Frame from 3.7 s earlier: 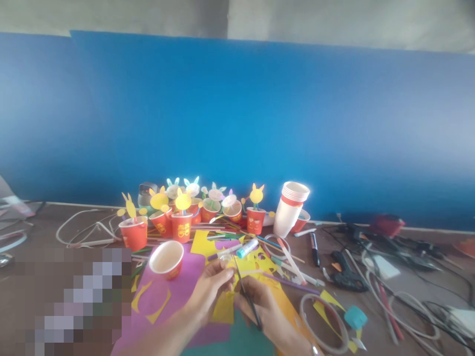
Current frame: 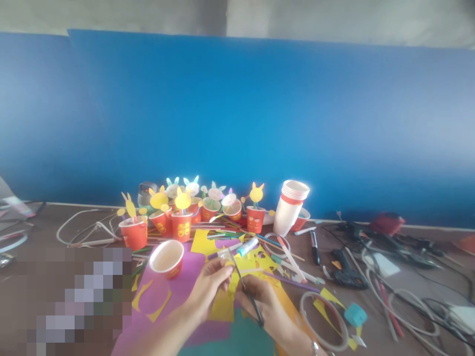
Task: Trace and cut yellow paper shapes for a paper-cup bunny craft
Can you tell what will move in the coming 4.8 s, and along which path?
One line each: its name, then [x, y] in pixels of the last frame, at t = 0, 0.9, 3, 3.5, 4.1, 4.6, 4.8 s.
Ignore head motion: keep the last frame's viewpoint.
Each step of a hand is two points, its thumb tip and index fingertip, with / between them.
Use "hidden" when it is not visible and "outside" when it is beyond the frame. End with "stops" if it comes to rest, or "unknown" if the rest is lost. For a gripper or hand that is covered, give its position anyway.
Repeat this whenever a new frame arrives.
black-handled scissors: [244, 289] [244, 289] [239, 285] [260, 264] [293, 301] [284, 294] [277, 291]
small yellow paper cutout: [229, 266] [229, 266] hidden hidden hidden [194, 289] [194, 289]
yellow paper sheet with cut edges: [223, 299] [223, 299] [223, 299] [223, 299] [238, 283] [235, 280] [236, 280]
left hand: [234, 266]/[229, 275] [236, 267]/[229, 275] [209, 289]/[219, 279] [193, 292]/[206, 278] [221, 283]/[227, 277] [239, 292]/[238, 294] [239, 296]/[236, 301]
right hand: [232, 298]/[239, 299] [232, 298]/[239, 299] [250, 294]/[239, 284] [270, 271]/[260, 256] [299, 319]/[302, 321] [284, 309]/[283, 311] [276, 308]/[278, 310]

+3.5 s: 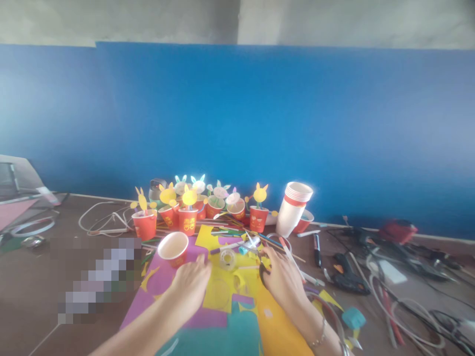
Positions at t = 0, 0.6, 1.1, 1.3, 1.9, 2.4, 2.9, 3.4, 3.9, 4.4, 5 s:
black-handled scissors: [260, 261] [291, 298] [282, 291] [275, 288] [277, 290] [276, 284] [277, 288] [272, 286] stops
yellow paper sheet with cut edges: [221, 285] [237, 275] stops
left hand: [196, 281]/[208, 271] [222, 275]/[228, 271] [238, 286]/[238, 287] [238, 289]/[235, 294] [240, 293]/[236, 301] [242, 291]/[237, 290] [239, 293]/[238, 294] [241, 293]/[238, 297] [239, 293]/[237, 297] [239, 294]/[240, 296] [240, 293]/[242, 294]
right hand: [269, 269]/[260, 254] [295, 316]/[298, 317] [281, 305]/[280, 306] [273, 304]/[275, 306] [276, 305]/[280, 310] [275, 298]/[280, 303] [275, 301]/[283, 308] [270, 300]/[276, 307] [271, 299]/[283, 307] [268, 298]/[275, 309] [267, 298]/[279, 304]

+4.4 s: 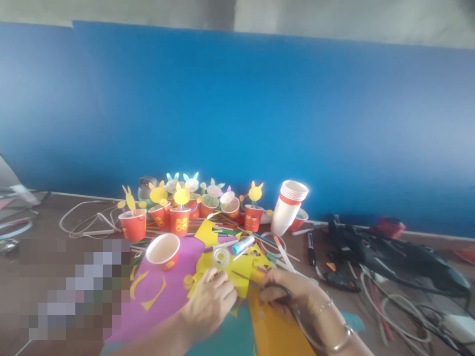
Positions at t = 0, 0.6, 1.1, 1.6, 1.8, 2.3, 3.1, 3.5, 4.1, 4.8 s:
yellow paper sheet with cut edges: [229, 276] [230, 275] [232, 275] [234, 276] [238, 276] stops
left hand: [233, 296]/[233, 299] [233, 296]/[235, 297] [235, 298]/[239, 297] [237, 300]/[241, 299] [238, 311]/[238, 283] [224, 282]/[225, 291] [221, 280]/[225, 290] [219, 278]/[226, 287] [221, 282]/[227, 291] [217, 281]/[226, 291]
right hand: [262, 300]/[269, 311] [261, 299]/[273, 305] [261, 301]/[275, 307] [262, 305]/[268, 311] [266, 302]/[267, 306] [267, 301]/[268, 303] [268, 300]/[269, 307] [266, 298]/[264, 305] [264, 300]/[273, 304] [265, 298]/[276, 302]

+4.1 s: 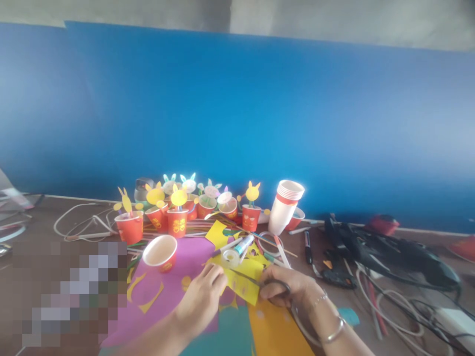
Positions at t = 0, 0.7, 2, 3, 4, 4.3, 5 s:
black-handled scissors: [261, 285] [261, 284] [255, 318] [237, 319] [258, 278] [265, 257] [238, 277]
yellow paper sheet with cut edges: [240, 276] [239, 275] [234, 269] [236, 272] [235, 272] [236, 268] [218, 281]
left hand: [219, 282]/[225, 291] [215, 282]/[224, 291] [214, 288]/[223, 292] [217, 296]/[224, 300] [215, 285]/[225, 284] [220, 285]/[226, 280] [209, 249]/[207, 260]
right hand: [261, 299]/[270, 303] [262, 297]/[274, 301] [249, 322]/[254, 345] [222, 303]/[229, 332] [248, 281]/[251, 275] [262, 270]/[260, 258] [225, 271]/[225, 278]

